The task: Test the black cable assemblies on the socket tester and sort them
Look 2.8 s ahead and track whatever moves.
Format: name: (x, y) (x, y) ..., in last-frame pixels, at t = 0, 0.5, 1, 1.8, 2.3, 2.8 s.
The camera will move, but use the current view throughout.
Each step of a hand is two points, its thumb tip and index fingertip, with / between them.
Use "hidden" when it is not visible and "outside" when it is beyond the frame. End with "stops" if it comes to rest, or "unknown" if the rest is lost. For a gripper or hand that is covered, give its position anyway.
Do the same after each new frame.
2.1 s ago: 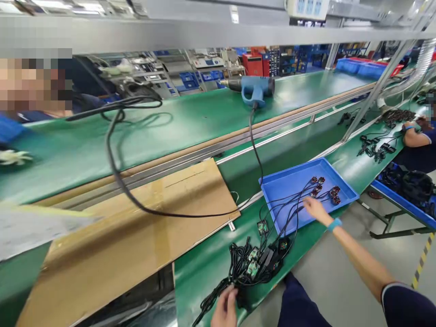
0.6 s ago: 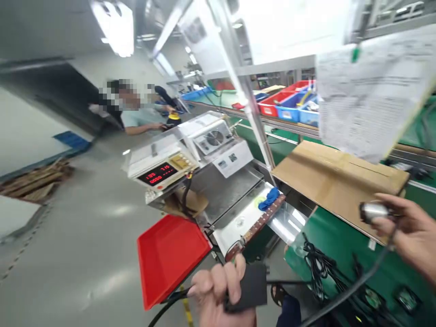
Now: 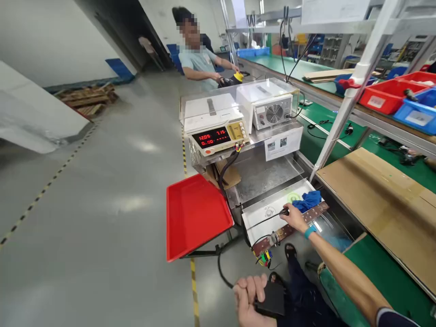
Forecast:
black cable assembly with adapter box: (271, 298) (256, 259) (299, 254) (321, 258) (312, 237) (328, 239)
left hand: (241, 283)/(248, 291) (273, 256)/(281, 269) (281, 233)/(283, 244) (309, 229)/(310, 241) (302, 209)/(305, 218) (306, 247)/(308, 252)
right hand: (283, 215)/(283, 208) (269, 211)/(265, 212) (292, 220)/(292, 215) (341, 275)/(339, 283) (372, 285)/(377, 306) (316, 244)/(312, 253)

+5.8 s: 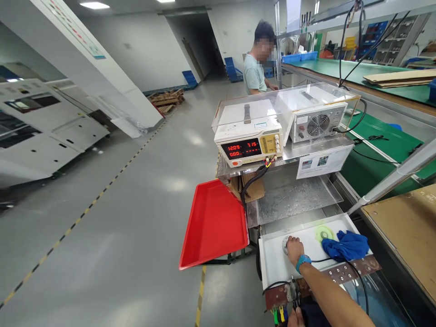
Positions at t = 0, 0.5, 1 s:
black cable assembly with adapter box: (344, 265) (322, 262) (331, 261)

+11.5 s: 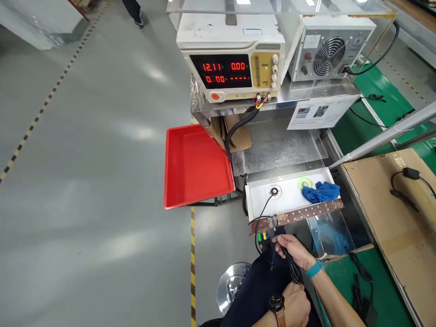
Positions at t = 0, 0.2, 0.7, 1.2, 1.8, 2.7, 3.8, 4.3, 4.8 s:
black cable assembly with adapter box: (281, 249) (277, 248) (273, 245) (271, 233) (268, 229) (257, 218) hidden hidden hidden
right hand: (277, 236)/(274, 244) (274, 234)/(272, 241) (274, 231)/(273, 234) (282, 206)/(283, 207) (276, 192)/(274, 189) (275, 196)/(272, 189) unknown

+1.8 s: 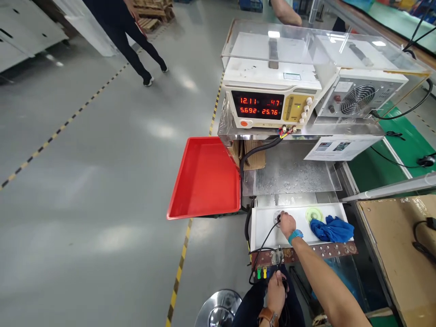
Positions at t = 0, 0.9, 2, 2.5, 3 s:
black cable assembly with adapter box: (271, 265) (260, 249) hidden hidden hidden

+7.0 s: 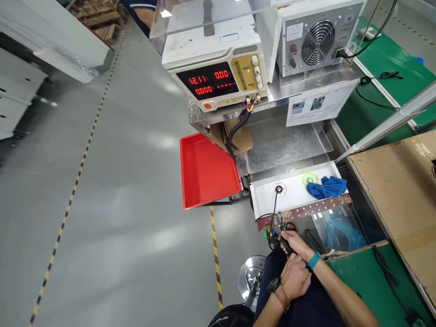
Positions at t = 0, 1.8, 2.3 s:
right hand: (279, 230)/(280, 241) (402, 270)/(396, 259) unknown

